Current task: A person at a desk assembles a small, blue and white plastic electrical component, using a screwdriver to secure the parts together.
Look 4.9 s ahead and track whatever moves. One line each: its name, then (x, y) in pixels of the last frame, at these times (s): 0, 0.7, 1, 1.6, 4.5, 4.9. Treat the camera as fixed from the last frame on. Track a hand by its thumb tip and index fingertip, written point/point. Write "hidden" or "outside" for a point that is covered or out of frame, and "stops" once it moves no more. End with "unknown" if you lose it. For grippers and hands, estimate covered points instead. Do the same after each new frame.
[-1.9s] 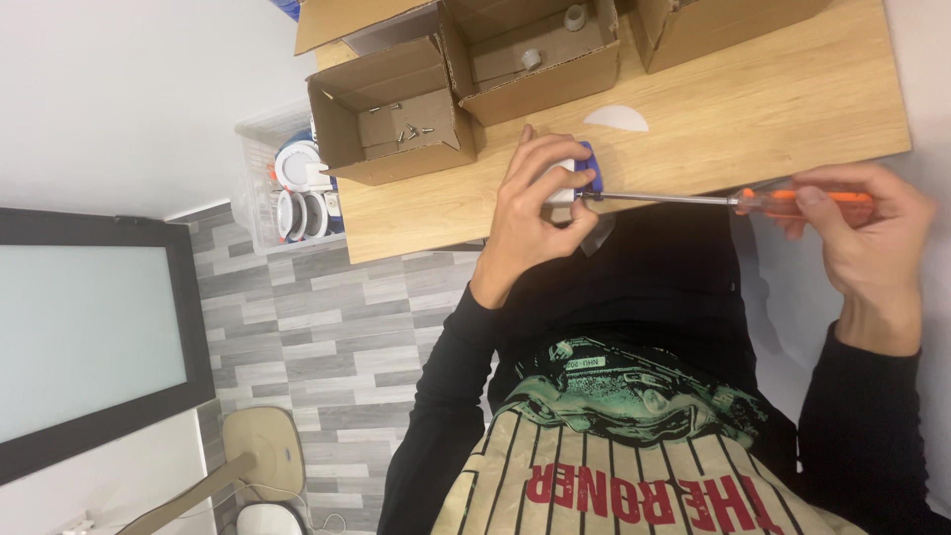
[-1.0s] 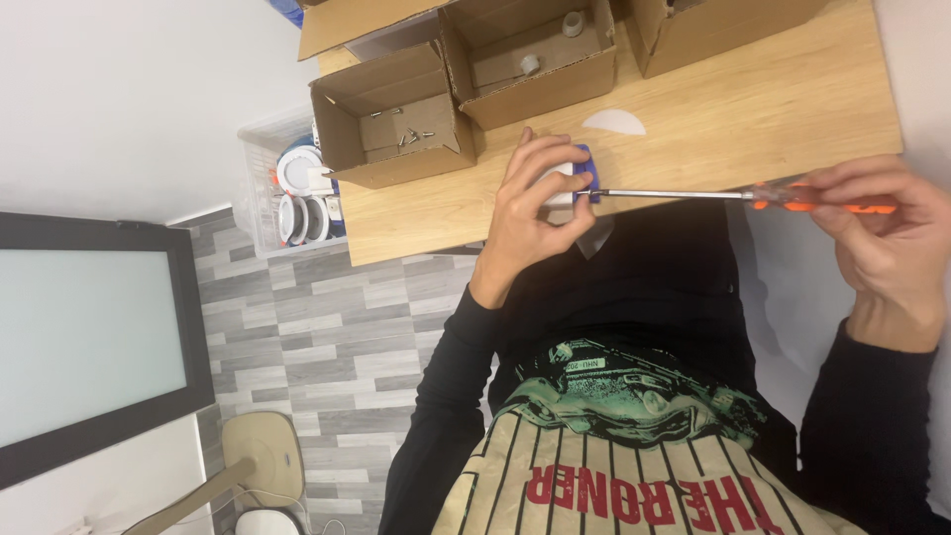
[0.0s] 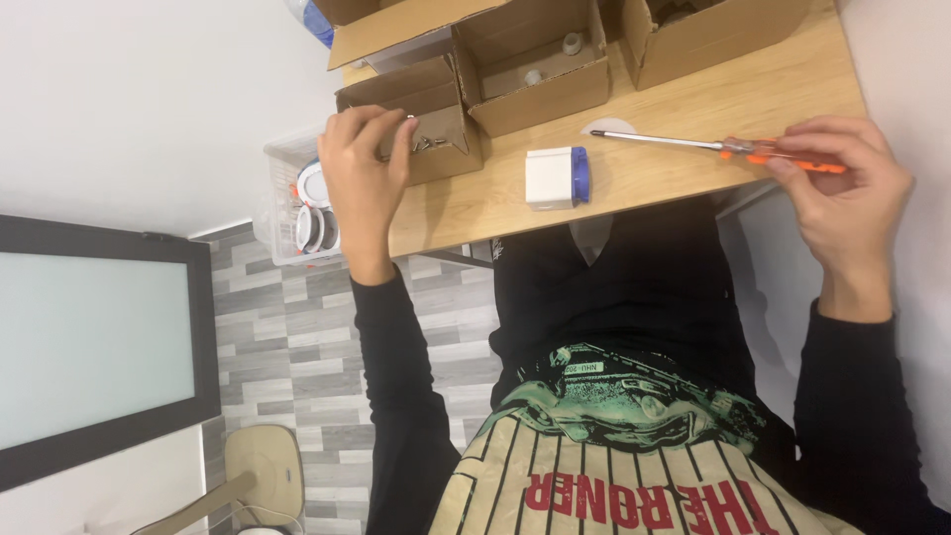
orange-handled screwdriver: (722, 146) (679, 125) (674, 120) (658, 119) (690, 36) outside
blue lidded socket with black back: (580, 175) (566, 176) (553, 161) (533, 160) outside outside
white plastic socket base: (548, 178) (549, 181) (568, 176) (548, 174) (511, 149) (511, 149)
left hand: (414, 120)/(404, 116) (577, 206)/(586, 149) (577, 198)/(572, 122) (558, 187)/(553, 140) outside outside
right hand: (772, 151)/(786, 141) (719, 128)/(721, 121) (708, 122)/(712, 113) (676, 124)/(691, 112) (678, 56)/(679, 30) outside

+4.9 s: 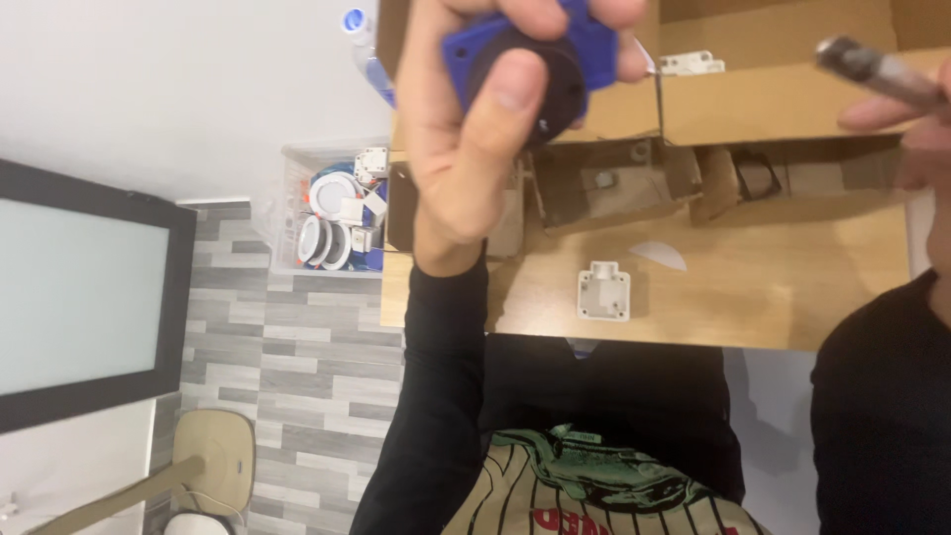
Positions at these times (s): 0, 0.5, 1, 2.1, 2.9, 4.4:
orange-handled screwdriver: (921, 92) (773, 104) (740, 107) (722, 118) (726, 115) (710, 137)
blue lidded socket with black back: (532, 62) (513, 75) (555, 88) (531, 97) (562, 95) (531, 93)
left hand: (530, 65)/(552, 31) (487, 33)/(539, 50) (547, 40)/(589, 57) (496, 46)/(555, 65) (541, 23)/(587, 68) (493, 42)/(553, 63)
right hand: (934, 115)/(906, 93) (765, 88)/(818, 189) (737, 103)/(810, 157) (786, 88)/(705, 103) (778, 72)/(676, 109) (762, 106)/(654, 132)

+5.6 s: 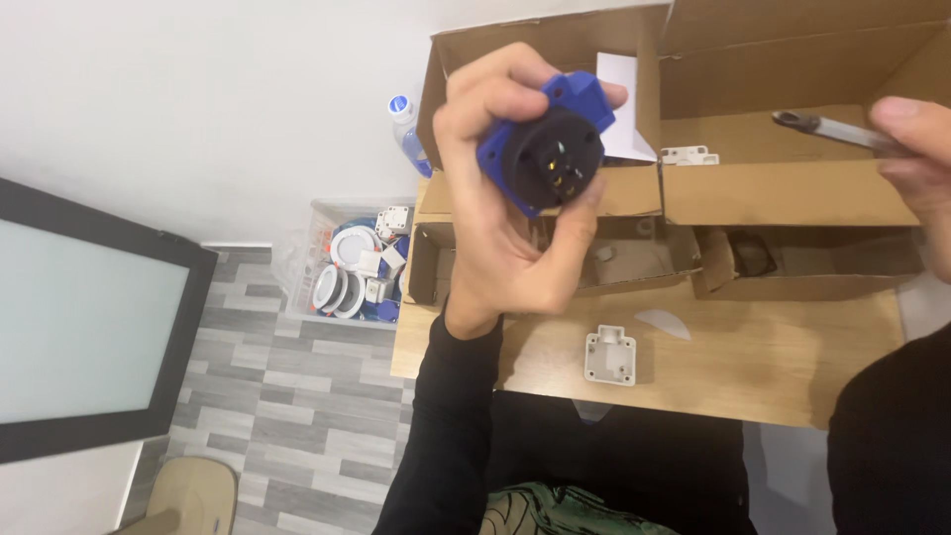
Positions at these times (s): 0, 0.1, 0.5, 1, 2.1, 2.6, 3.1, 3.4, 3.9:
orange-handled screwdriver: hidden hidden (826, 244) (795, 234) (827, 238) (783, 252) (831, 273) (867, 246) (860, 254)
blue lidded socket with black back: (547, 146) (583, 153) (680, 170) (717, 175) (710, 180) (700, 189) (685, 169) (697, 191) (703, 178)
left hand: (605, 178)/(544, 104) (633, 178)/(575, 111) (651, 149)/(695, 105) (681, 162)/(728, 119) (668, 137)/(705, 167) (681, 173)/(707, 164) (716, 209)/(712, 121) (709, 221)/(712, 134) (705, 197)/(706, 105)

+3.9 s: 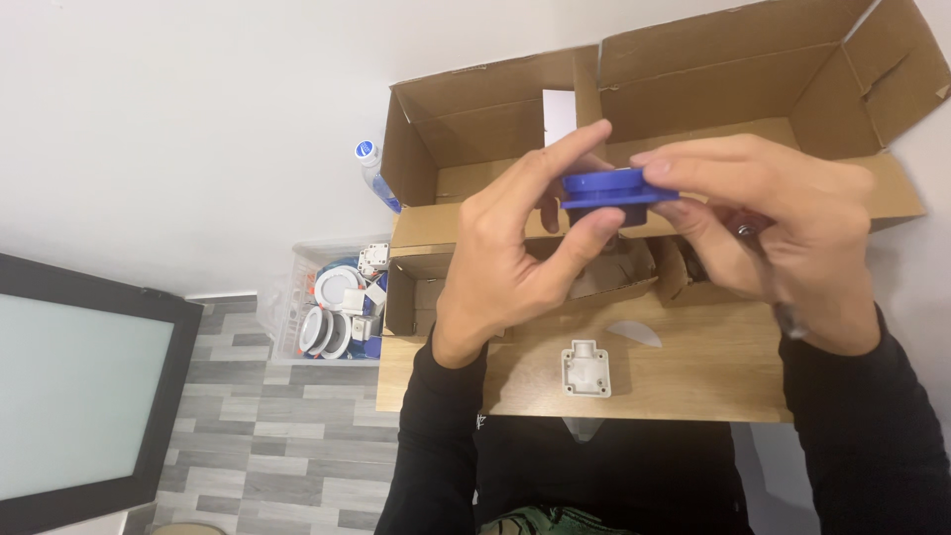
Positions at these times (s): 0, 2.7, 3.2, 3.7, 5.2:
orange-handled screwdriver: (755, 250) (795, 208) (845, 264) (838, 336) (799, 209)
blue lidded socket with black back: (615, 195) (654, 162) (662, 199) (650, 260) (693, 256)
right hand: (665, 189)/(654, 169) (661, 217)/(699, 135) (760, 258)/(726, 220) (726, 296)/(719, 307) (760, 316)/(755, 232)

